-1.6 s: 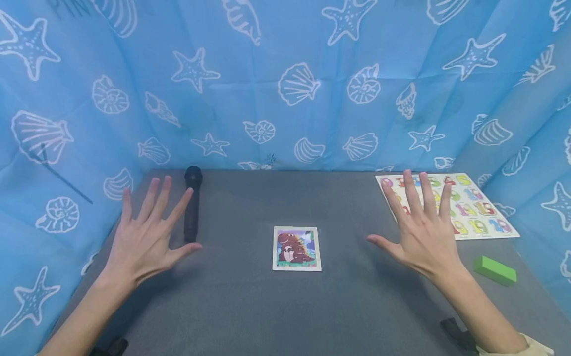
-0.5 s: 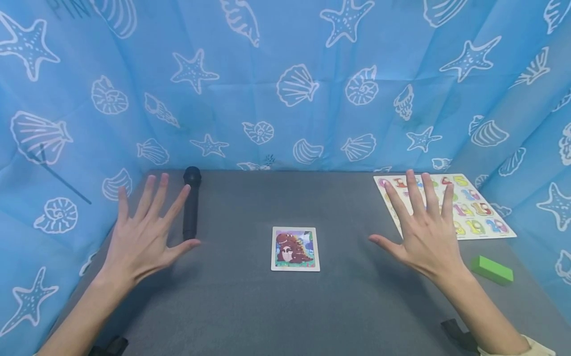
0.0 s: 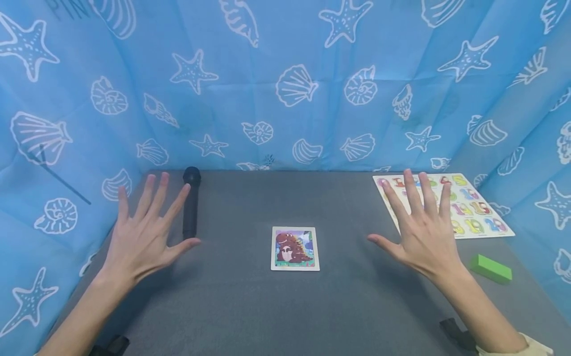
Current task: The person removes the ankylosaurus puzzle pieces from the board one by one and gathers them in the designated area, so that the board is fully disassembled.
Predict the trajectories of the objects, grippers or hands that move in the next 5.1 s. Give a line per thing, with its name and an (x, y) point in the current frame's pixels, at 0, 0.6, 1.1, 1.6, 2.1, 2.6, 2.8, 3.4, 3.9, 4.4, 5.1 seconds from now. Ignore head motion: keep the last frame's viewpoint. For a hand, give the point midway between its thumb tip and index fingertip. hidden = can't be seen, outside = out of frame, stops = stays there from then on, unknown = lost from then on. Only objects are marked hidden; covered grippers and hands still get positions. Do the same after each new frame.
left hand: (197, 216) (204, 213) (218, 211) (241, 229) (264, 250) (278, 264) (281, 268) stops
right hand: (385, 211) (380, 211) (363, 212) (340, 220) (310, 230) (288, 231) (285, 233) (286, 237) stops

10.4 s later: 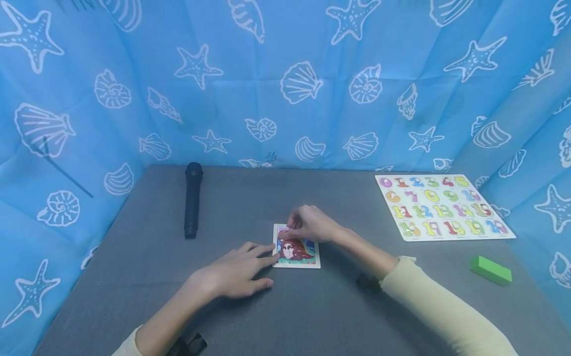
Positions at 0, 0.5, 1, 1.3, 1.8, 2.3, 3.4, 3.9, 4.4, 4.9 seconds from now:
purple corner puzzle piece with red dinosaur head: (285, 232) (284, 232) (286, 227) (300, 220) (326, 218) (334, 220) hidden hidden hidden hidden
right hand: (291, 234) (290, 232) (294, 228) (308, 220) (335, 218) (342, 220) (332, 222) (306, 231) (293, 234) (293, 237)

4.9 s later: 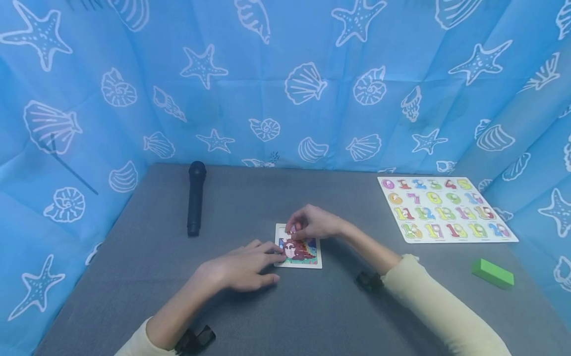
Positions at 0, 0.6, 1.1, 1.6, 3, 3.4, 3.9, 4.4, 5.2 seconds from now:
purple edge puzzle piece with spiky dinosaur back: (296, 232) (296, 231) (297, 230) (299, 230) (347, 221) (347, 221) (347, 222) (346, 222) hidden
left hand: (288, 269) (289, 270) (289, 270) (289, 269) (300, 259) stops
right hand: (295, 237) (296, 236) (298, 236) (300, 233) (350, 220) (349, 221) (351, 222) (351, 222) (344, 222)

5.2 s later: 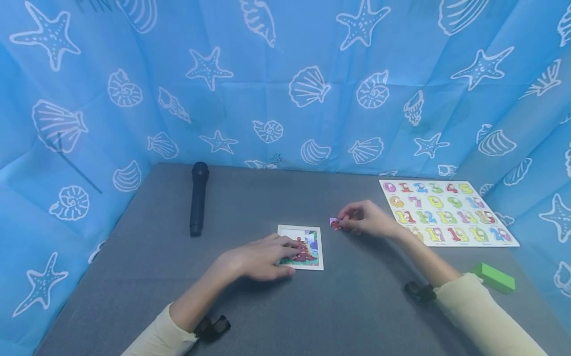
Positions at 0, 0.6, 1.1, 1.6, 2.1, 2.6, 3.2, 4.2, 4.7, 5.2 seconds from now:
corner puzzle piece with white cloud and blue foliage: (310, 236) (310, 236) (310, 236) (311, 236) (310, 236) (310, 235) (311, 235) (313, 233) (335, 227) (359, 224)
right hand: (346, 224) (319, 233) (312, 240) (311, 238) (312, 240) (312, 240) (312, 240) (316, 233) (337, 226) (361, 221)

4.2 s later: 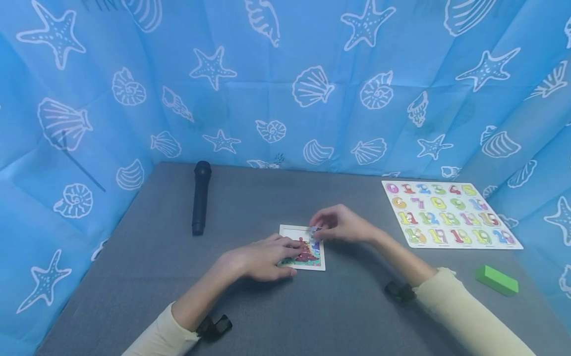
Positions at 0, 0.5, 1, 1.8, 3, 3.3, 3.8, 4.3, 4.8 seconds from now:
corner puzzle piece with white cloud and blue foliage: (315, 233) (337, 227) (362, 224) (366, 227) stops
left hand: (306, 262) (306, 263) (305, 262) (305, 262) (305, 263) (304, 262) (300, 264) (295, 276) (294, 279)
right hand: (318, 233) (339, 227) (364, 222) (370, 226) (370, 225) (366, 224) (343, 225) (309, 234) (292, 243)

